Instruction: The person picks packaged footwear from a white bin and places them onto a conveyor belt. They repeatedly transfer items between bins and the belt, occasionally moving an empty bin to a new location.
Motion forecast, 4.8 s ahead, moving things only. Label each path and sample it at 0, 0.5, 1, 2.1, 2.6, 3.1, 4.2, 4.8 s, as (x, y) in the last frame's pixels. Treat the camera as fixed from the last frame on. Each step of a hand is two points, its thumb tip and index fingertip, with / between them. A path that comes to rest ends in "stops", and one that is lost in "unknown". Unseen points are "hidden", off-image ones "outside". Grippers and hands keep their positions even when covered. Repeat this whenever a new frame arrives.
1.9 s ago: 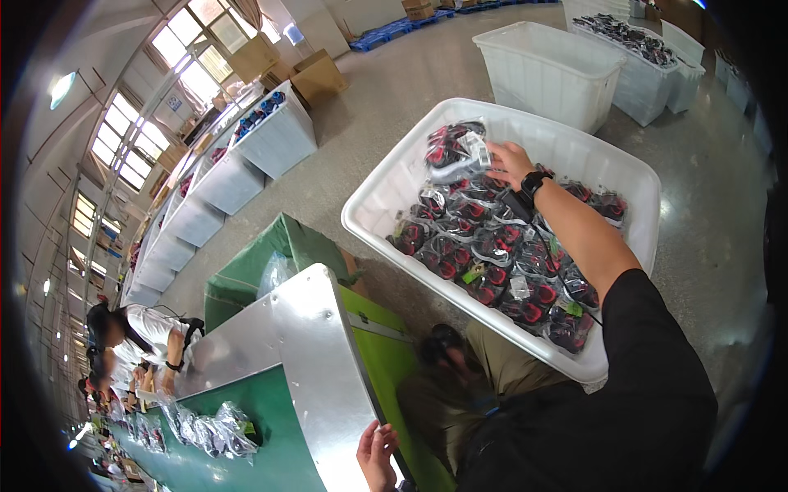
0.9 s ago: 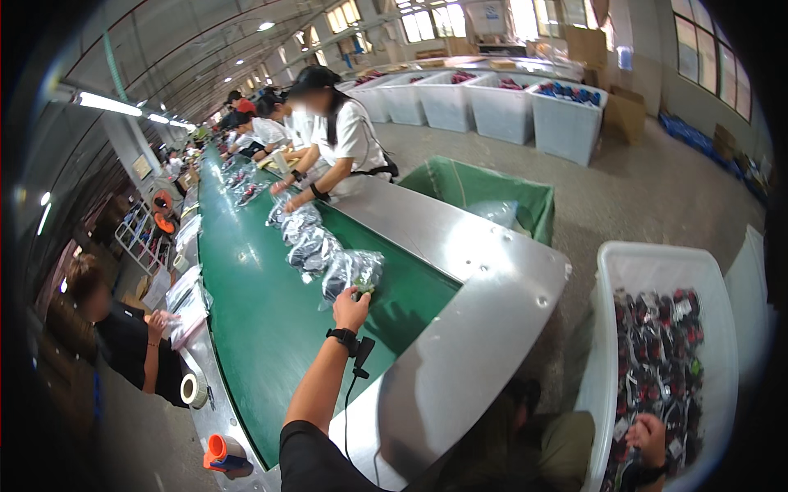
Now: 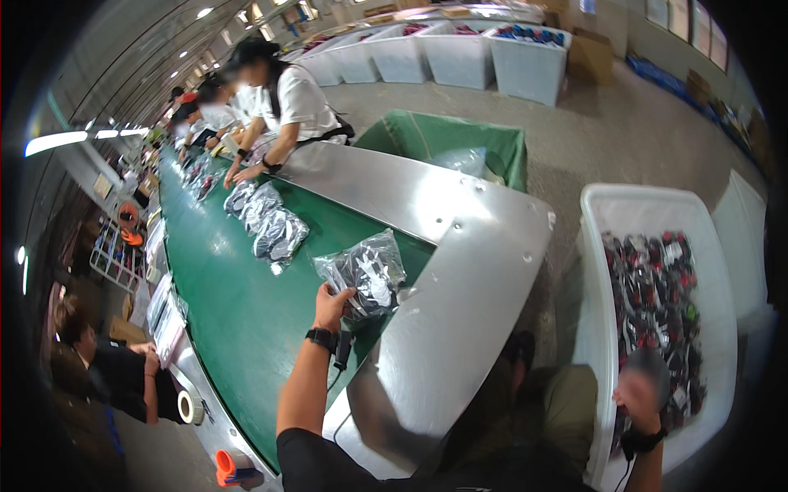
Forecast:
bagged black and red shoes: (366, 277) (411, 339) (472, 375) (520, 420) (503, 421) (493, 434) (654, 242) (654, 242)
left hand: (352, 291)/(342, 285) (358, 349)/(359, 332) (419, 386)/(434, 368) (499, 414)/(507, 401) (489, 414)/(501, 398) (502, 413)/(509, 394) (441, 378)/(446, 370) (446, 374)/(452, 363)
right hand: (623, 391)/(622, 380) (603, 421)/(604, 402) (585, 429)/(587, 410) (588, 417)/(586, 395) (607, 400)/(595, 391) (557, 420)/(541, 398) (596, 386)/(620, 347) (601, 381)/(614, 345)

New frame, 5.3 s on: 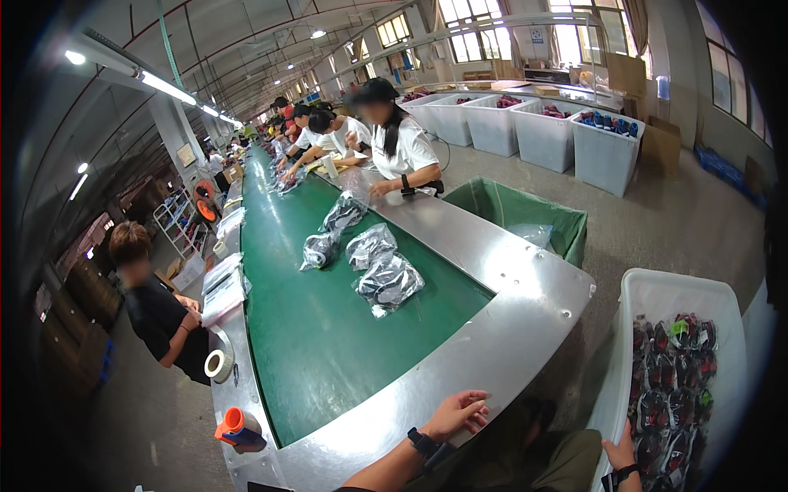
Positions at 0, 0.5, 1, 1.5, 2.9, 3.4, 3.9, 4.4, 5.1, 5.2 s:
bagged black and red shoes: (389, 283) (389, 283) (389, 283) (389, 283) (389, 283) (412, 301) (425, 314) (448, 367) (460, 369) (465, 370)
left hand: (483, 402)/(488, 396) (481, 401)/(487, 395) (481, 401)/(487, 395) (480, 401)/(487, 395) (457, 366)/(461, 360) (391, 288)/(374, 283) (412, 330)/(402, 322) (408, 361)/(400, 350) (440, 369)/(420, 352) (441, 369)/(425, 353)

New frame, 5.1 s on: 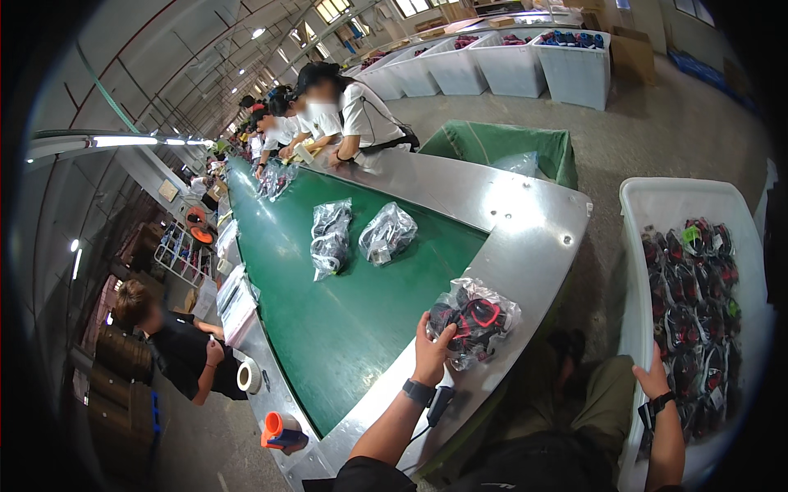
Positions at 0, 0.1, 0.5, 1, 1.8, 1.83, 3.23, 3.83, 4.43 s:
bagged black and red shoes: (474, 322) (479, 322) (503, 327) (544, 377) (643, 294) (657, 271) (673, 240) stops
bagged black and red shoes: (388, 234) (388, 234) (388, 234) (388, 234) (388, 234) (388, 234) (406, 245) (421, 253) (440, 307)
left hand: (453, 327)/(432, 314) (454, 328)/(437, 314) (466, 327)/(461, 315) (518, 361)/(522, 332) (515, 356)/(526, 352) (509, 355)/(519, 350) (400, 257)/(390, 250) (407, 256)/(394, 257) (401, 306)/(397, 295)
right hand: (639, 370)/(652, 340) (639, 370)/(653, 340) (636, 370)/(651, 339) (641, 355)/(641, 341) (692, 290)/(686, 284) (698, 278)/(692, 273) (635, 380)/(648, 351) (631, 382)/(652, 339) (634, 375)/(651, 337)

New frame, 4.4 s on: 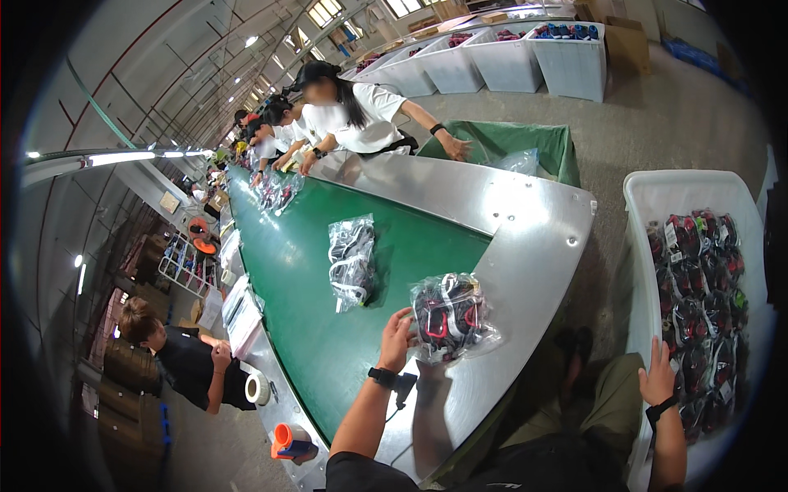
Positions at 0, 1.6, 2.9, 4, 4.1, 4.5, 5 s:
bagged black and red shoes: (452, 316) (668, 295) (657, 237) stops
bagged black and red shoes: (352, 283) (352, 283) (352, 283) (395, 285) (399, 292) (493, 337) (501, 329)
left hand: (414, 320)/(410, 309) (484, 361)/(491, 354) (425, 325)/(419, 314) (387, 307)/(404, 302) (395, 314)/(421, 306) (442, 370)/(454, 366) (464, 333)/(455, 323)
right hand: (645, 375)/(661, 338) (705, 282)/(694, 284) (650, 375)/(658, 356) (640, 381)/(658, 345) stops

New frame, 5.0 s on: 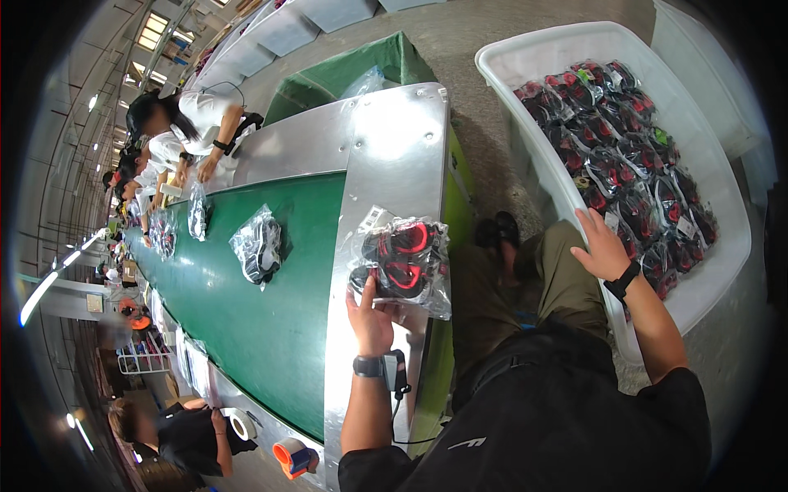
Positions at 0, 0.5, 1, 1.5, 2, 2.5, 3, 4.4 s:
bagged black and red shoes: (401, 262) (411, 289) (530, 340) (601, 211) (624, 187) (567, 137) stops
bagged black and red shoes: (257, 246) (257, 246) (257, 246) (257, 246) (257, 246) (257, 246) (257, 246) (351, 266)
left hand: (369, 282)/(359, 275) (356, 298)/(379, 288) (487, 295)/(494, 277) (424, 299)/(429, 288) (390, 297)/(401, 287) (386, 304)/(390, 287) (360, 283)/(367, 274) (333, 283)/(310, 273)
right hand: (578, 252)/(582, 210) (571, 248)/(568, 223) (544, 324)/(515, 307) (624, 216)/(616, 204) (627, 186)/(632, 182) (590, 161)/(593, 165) (638, 192)/(632, 193) (600, 210)/(593, 206)

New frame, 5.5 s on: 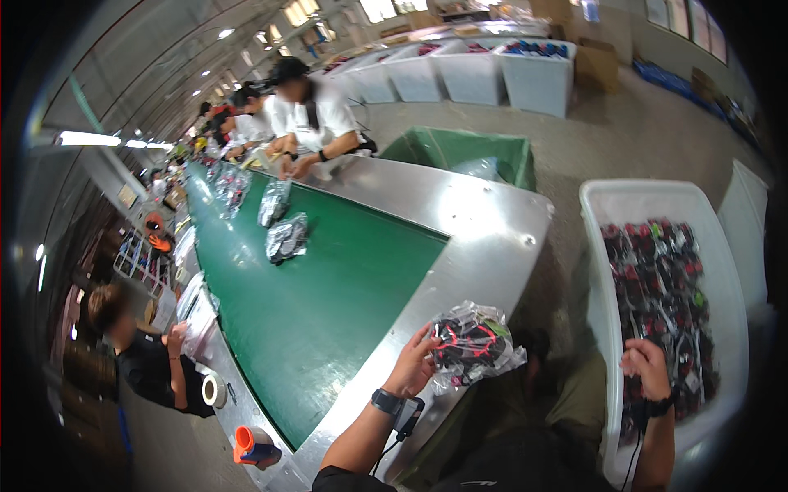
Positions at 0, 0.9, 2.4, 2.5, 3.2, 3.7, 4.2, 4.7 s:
bagged black and red shoes: (474, 344) (551, 415) (660, 292) (660, 292) (645, 284) (649, 282) stops
left hand: (436, 339)/(435, 323) (533, 384)/(541, 369) (421, 345)/(431, 343) (421, 344)/(431, 342) (404, 350)/(412, 351) (428, 340)/(439, 338) (432, 331)/(447, 326) (429, 327)/(446, 320)
right hand: (634, 351)/(629, 346) (575, 396)/(560, 381) (627, 340)/(622, 344) (635, 332)/(630, 337) (637, 284)/(648, 273) (642, 292)/(649, 279) (613, 321)/(613, 298) (612, 319)/(612, 300)

